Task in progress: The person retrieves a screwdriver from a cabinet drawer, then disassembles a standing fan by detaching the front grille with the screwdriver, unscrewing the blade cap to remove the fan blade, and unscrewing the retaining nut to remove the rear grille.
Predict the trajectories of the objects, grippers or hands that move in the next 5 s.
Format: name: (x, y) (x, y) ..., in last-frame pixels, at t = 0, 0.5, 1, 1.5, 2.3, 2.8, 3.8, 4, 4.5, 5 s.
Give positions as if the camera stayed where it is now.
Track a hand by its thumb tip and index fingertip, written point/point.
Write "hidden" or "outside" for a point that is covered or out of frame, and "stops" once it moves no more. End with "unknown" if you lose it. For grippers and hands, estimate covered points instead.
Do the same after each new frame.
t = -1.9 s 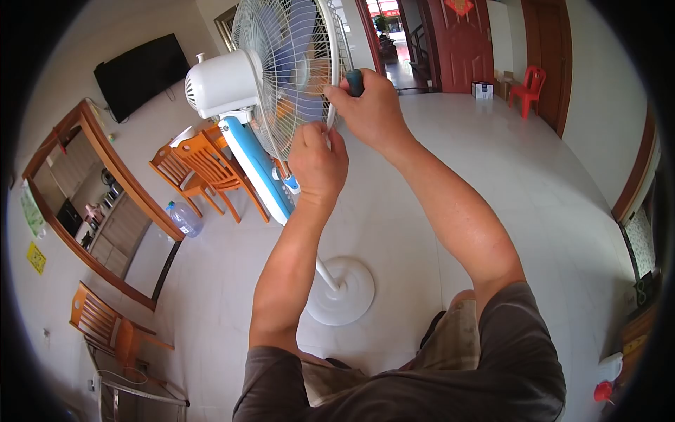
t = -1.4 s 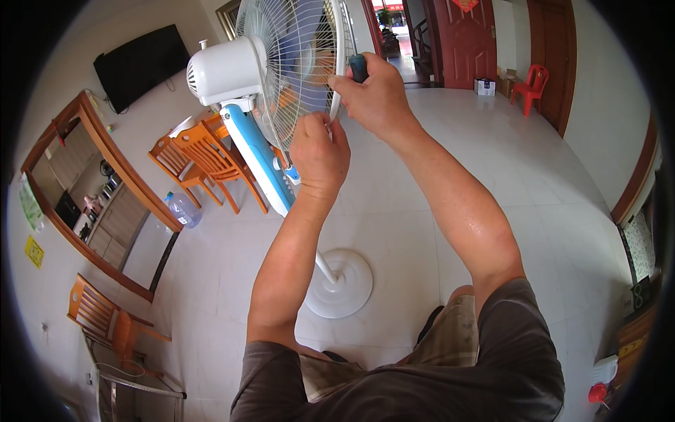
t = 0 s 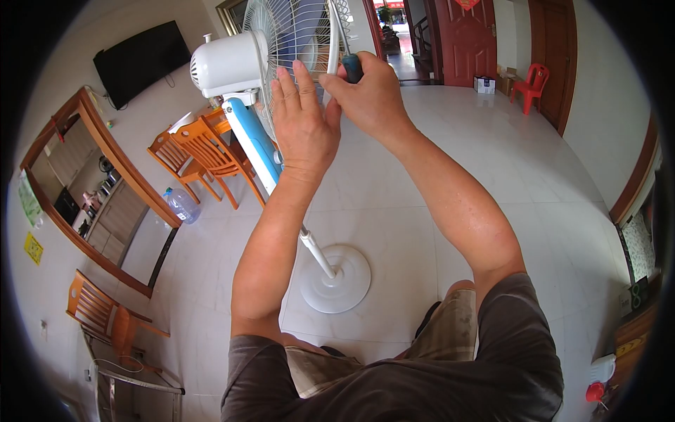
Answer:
white and blue standing fan: (255, 89) (253, 88) (249, 88) (246, 93) (244, 109) (251, 125) (249, 156) (249, 156) (255, 151) (280, 164)
dark green-handled screwdriver: (351, 63) (366, 59) (364, 70) (372, 73) (379, 87) (454, 234) hidden hidden hidden hidden
left hand: (336, 101)/(299, 64) (327, 97)/(293, 64) (330, 100)/(293, 64) (337, 104)/(303, 66) (334, 112)/(307, 65) (265, 219)/(257, 216) (281, 184)/(270, 178) (280, 185)/(269, 180) (286, 185)/(272, 181) (287, 186)/(263, 175)
right hand: (326, 77)/(347, 81) (337, 76)/(350, 72) (334, 81)/(346, 75) (341, 82)/(348, 73) (357, 77)/(351, 82) (448, 234)/(450, 239) (439, 345)/(444, 346) (441, 343)/(445, 344) (430, 278)/(434, 277) (299, 243)/(308, 232)

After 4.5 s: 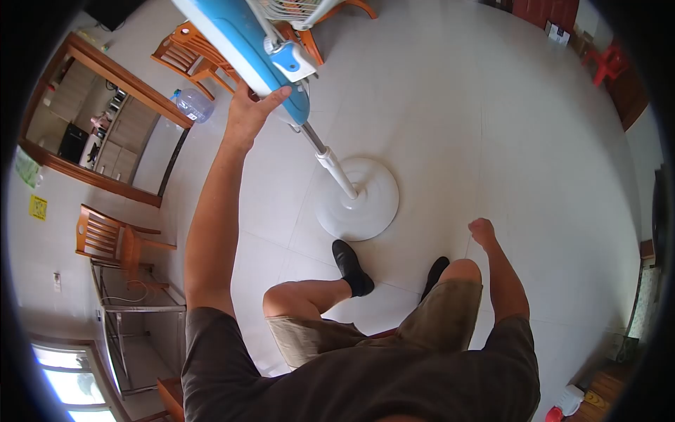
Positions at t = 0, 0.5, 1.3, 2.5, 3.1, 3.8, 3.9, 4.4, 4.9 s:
white and blue standing fan: (241, 37) (281, 56) (285, 67) (268, 49) (273, 57) (281, 62) (279, 62) (275, 64) (276, 55)
left hand: (287, 89)/(268, 80) (288, 90)/(256, 72) (288, 87)/(254, 58) (290, 90)/(266, 68) (290, 91)/(261, 65) (289, 86)/(256, 58) (289, 86)/(254, 57) (287, 82)/(253, 53) (300, 88)/(264, 72)
right hand: (467, 233)/(471, 233) (311, 162)/(326, 148) (311, 159)/(320, 152) (312, 160)/(317, 154) (310, 163)/(318, 152) (322, 166)/(322, 150) stops

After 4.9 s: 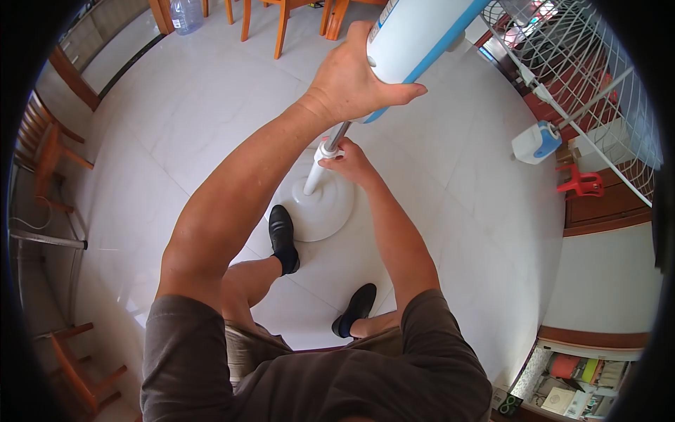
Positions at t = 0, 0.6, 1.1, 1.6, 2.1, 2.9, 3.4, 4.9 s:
white and blue standing fan: (417, 37) (416, 44) (398, 52) (387, 61) (386, 38) (413, 19) stops
left hand: (418, 98)/(372, 35) (417, 104)/(366, 43) (401, 115)/(356, 59) (377, 125)/(341, 84) (363, 138)/(336, 94) (436, 419)/(447, 402) unknown
right hand: (321, 162)/(325, 146) (321, 165)/(325, 152) (324, 163)/(330, 146) (358, 110)/(387, 81) (337, 126)/(377, 104) (387, 255)/(390, 258) (374, 274)/(377, 272) (549, 279)/(556, 263)

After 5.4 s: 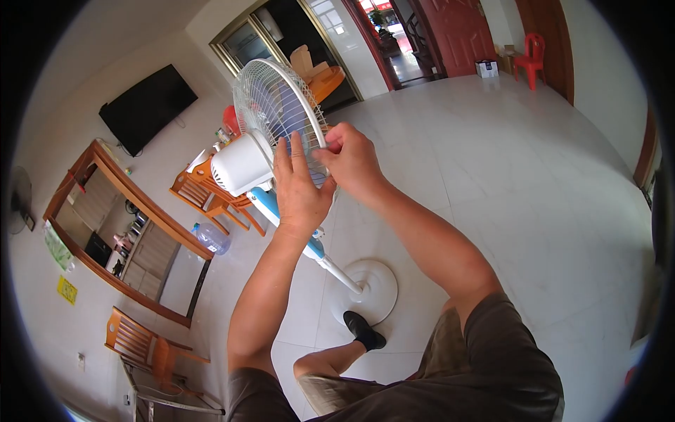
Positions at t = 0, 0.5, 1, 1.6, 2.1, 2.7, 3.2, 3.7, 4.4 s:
left hand: (329, 178)/(294, 134) (325, 171)/(296, 139) (321, 169)/(297, 140) (324, 167)/(302, 137) (322, 168)/(296, 139) (319, 168)/(293, 142) (316, 170)/(291, 144) (316, 168)/(292, 143) (323, 197)/(305, 190)
right hand: (316, 154)/(331, 143) (320, 151)/(335, 141) (327, 151)/(338, 143) (334, 147)/(337, 139) (323, 142)/(338, 129) (308, 127)/(312, 111) (330, 117)/(319, 102) (315, 142)/(327, 131) (322, 137)/(325, 126)

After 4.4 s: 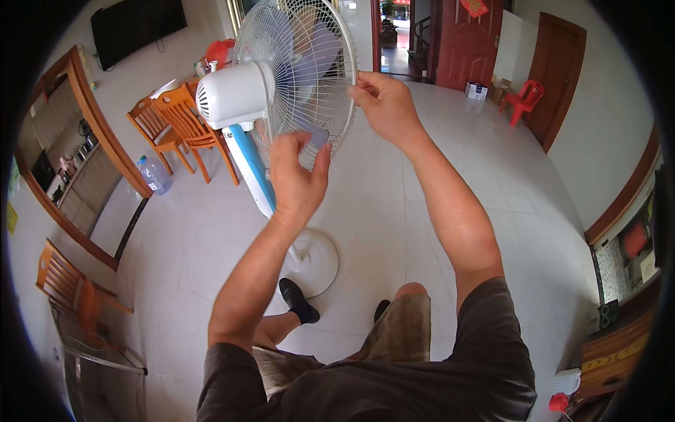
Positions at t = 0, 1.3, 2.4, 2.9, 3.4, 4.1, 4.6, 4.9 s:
left hand: (329, 152)/(313, 138) (336, 151)/(338, 146) (316, 169)/(319, 159) (314, 174)/(319, 160) (307, 173)/(315, 162) (309, 175)/(313, 163) (293, 178)/(300, 168) (296, 175)/(300, 164)
right hand: (351, 91)/(355, 82) (344, 127)/(346, 98) (348, 132)/(351, 96) (343, 133)/(345, 95) (342, 134)/(341, 95) stops

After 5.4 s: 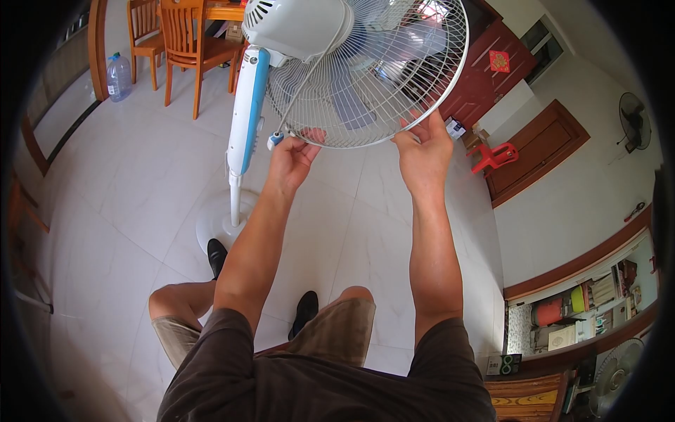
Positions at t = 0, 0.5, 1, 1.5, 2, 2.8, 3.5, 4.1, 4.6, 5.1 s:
white and blue standing fan: (281, 57) (279, 56) (295, 51) (303, 50) (310, 50) (307, 53) (304, 48) (299, 50) (291, 49) (293, 50)
left hand: (300, 140)/(308, 129) (307, 143)/(321, 132) (347, 149)/(356, 132) (364, 145)/(368, 131) (361, 144)/(367, 132) (344, 129)/(367, 123) (326, 127)/(363, 127) (302, 116)/(334, 111) stops
right hand: (401, 131)/(417, 98) (399, 131)/(418, 96) (400, 130)/(429, 97) (403, 133)/(430, 99) (434, 97)/(450, 86) (459, 72)/(457, 53) (458, 24)/(450, 24) (467, 29)/(462, 31) outside outside

